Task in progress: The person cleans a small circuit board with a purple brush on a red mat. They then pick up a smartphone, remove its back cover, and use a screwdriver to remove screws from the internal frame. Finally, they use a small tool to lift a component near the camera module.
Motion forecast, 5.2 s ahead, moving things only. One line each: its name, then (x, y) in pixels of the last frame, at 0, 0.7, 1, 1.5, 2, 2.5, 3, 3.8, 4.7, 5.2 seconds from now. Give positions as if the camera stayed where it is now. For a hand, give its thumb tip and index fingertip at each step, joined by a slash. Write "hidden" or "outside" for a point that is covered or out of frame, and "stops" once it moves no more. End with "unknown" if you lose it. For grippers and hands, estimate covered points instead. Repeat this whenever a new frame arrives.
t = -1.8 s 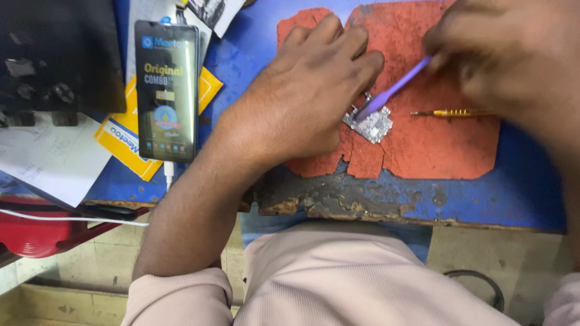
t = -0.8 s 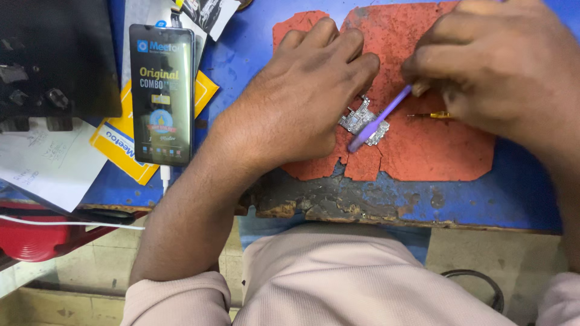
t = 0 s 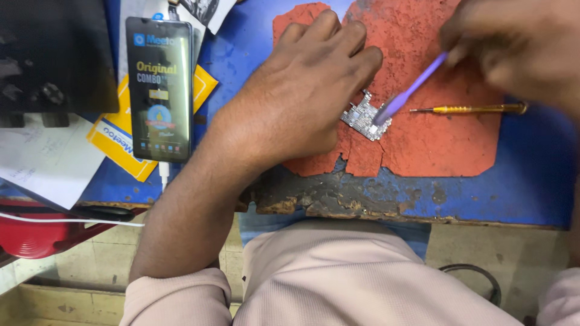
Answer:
purple toothbrush: (422, 78) (422, 67) (431, 60) (424, 61) (404, 72) (403, 72) (388, 85) (405, 77) (405, 89) (398, 93)
right hand: (439, 89)/(429, 64) (448, 43)/(441, 41) (461, 39)/(445, 39) (486, 26)/(457, 31) (436, 49)/(430, 51) (442, 53)/(431, 51) (436, 69)/(420, 67) (446, 55)/(429, 53) (442, 75)/(430, 68) (425, 108)/(428, 77)

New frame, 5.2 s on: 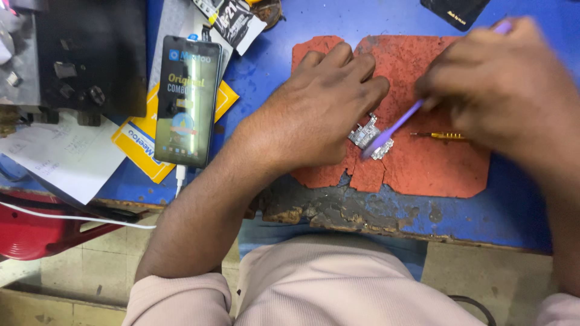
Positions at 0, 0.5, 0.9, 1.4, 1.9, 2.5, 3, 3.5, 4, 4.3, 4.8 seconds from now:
purple toothbrush: (407, 116) (429, 101) (426, 102) (405, 109) (398, 111) (408, 98) (413, 97) (395, 113) (420, 92) (419, 92) (394, 114)
left hand: (343, 123)/(371, 95) (342, 121)/(376, 94) (341, 122)/(376, 91) (350, 122)/(379, 88) (353, 125)/(374, 93) (348, 119)/(376, 94) (352, 117)/(379, 92) (355, 125)/(375, 93) (349, 120)/(378, 91) (348, 120)/(375, 95) (359, 125)/(375, 90)
right hand: (431, 130)/(435, 103) (453, 86)/(442, 82) (449, 80)/(440, 80) (447, 102)/(433, 92) (442, 94)/(424, 93) (449, 87)/(436, 80) (451, 83)/(433, 79) (436, 93)/(417, 95) (454, 83)/(440, 76) (447, 79)/(435, 73) (440, 103)/(425, 99)

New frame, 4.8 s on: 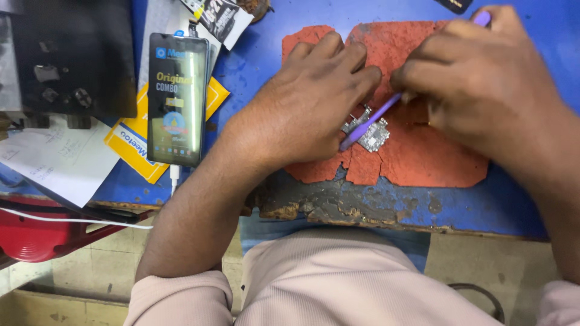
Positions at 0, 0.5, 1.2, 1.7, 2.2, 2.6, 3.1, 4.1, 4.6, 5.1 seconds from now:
purple toothbrush: (387, 106) (409, 87) (395, 108) (425, 84) (397, 118) (420, 96) (397, 111) (391, 103) (391, 101) (414, 83)
left hand: (350, 118)/(366, 81) (341, 111)/(369, 84) (340, 120)/(363, 86) (343, 111)/(366, 88) (341, 113)/(367, 85) (339, 111)/(366, 87) (346, 124)/(365, 88) (345, 121)/(367, 84) (343, 123)/(363, 89) (333, 111)/(364, 80)
right hand: (433, 92)/(417, 89) (442, 73)/(425, 67) (440, 96)/(423, 91) (423, 116)/(428, 87) (438, 112)/(419, 102) (468, 75)/(442, 71) (439, 100)/(424, 94) (421, 107)/(422, 90) (438, 95)/(425, 88) (433, 80)/(421, 76)

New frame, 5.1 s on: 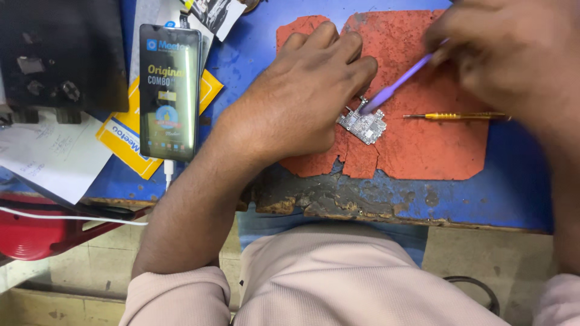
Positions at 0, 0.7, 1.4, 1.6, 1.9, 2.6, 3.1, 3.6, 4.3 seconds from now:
purple toothbrush: (411, 73) (407, 83) (395, 105) (414, 86) (418, 83) (397, 97) (413, 73) (390, 99) (401, 82)
left hand: (329, 104)/(360, 71) (332, 108)/(361, 79) (331, 109)/(360, 81) (330, 109)/(359, 80) (331, 107)/(360, 80) (346, 108)/(357, 87) (348, 107)/(362, 82) (348, 106)/(354, 89) (334, 110)/(358, 90)
right hand: (430, 70)/(418, 65) (443, 67)/(432, 57) (438, 83)/(426, 78) (433, 68)/(427, 62) (435, 65)/(427, 59) (436, 82)/(426, 70) (448, 81)/(425, 79) (429, 70)/(410, 69) (435, 80)/(412, 80)

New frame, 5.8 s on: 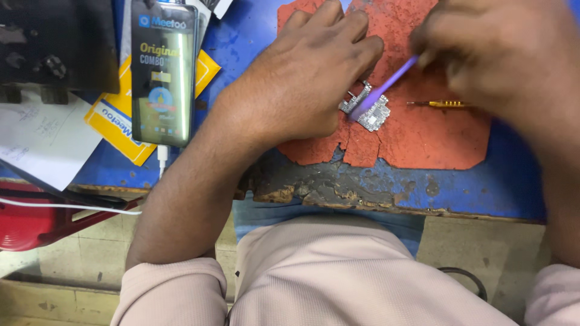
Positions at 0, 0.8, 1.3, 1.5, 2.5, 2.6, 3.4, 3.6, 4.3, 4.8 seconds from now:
purple toothbrush: (399, 74) (396, 78) (409, 59) (388, 86) (395, 76) (410, 57) (391, 82) (408, 64) (391, 83) (413, 59)
right hand: (442, 57)/(420, 51) (434, 66)/(421, 51) (456, 44)/(431, 41) (444, 57)/(424, 53) (442, 54)/(420, 50) (437, 61)/(418, 53) (446, 53)/(428, 51) (453, 40)/(434, 44) (426, 63)/(412, 56) (437, 72)/(420, 57)

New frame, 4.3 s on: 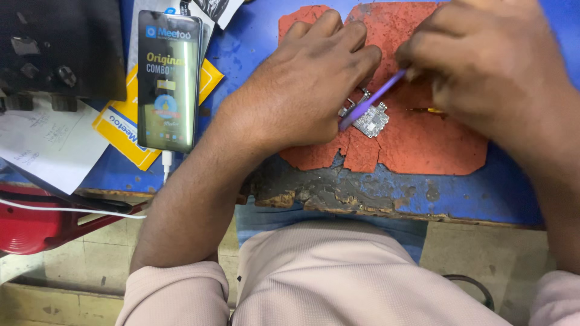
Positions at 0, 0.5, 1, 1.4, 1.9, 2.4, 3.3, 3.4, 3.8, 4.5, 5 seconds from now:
purple toothbrush: (388, 85) (409, 60) (391, 85) (413, 61) (389, 87) (394, 75) (398, 70) (377, 94) (391, 80) (409, 61) (386, 91)
left hand: (337, 99)/(360, 70) (340, 90)/(361, 68) (342, 97)/(364, 67) (335, 95)/(359, 71) (341, 104)/(356, 73) (340, 94)/(358, 70) (339, 91)/(361, 66) (350, 100)/(358, 69) (345, 98)/(364, 67) (339, 91)/(362, 68) (341, 104)/(357, 75)
right hand: (422, 64)/(408, 57) (434, 72)/(416, 58) (412, 90)/(414, 61) (431, 75)/(416, 59) (437, 72)/(417, 64) (432, 67)/(422, 53) (434, 50)/(421, 53) (422, 79)/(419, 78) (424, 62)/(421, 60) (433, 60)/(428, 62) (435, 62)/(427, 63)

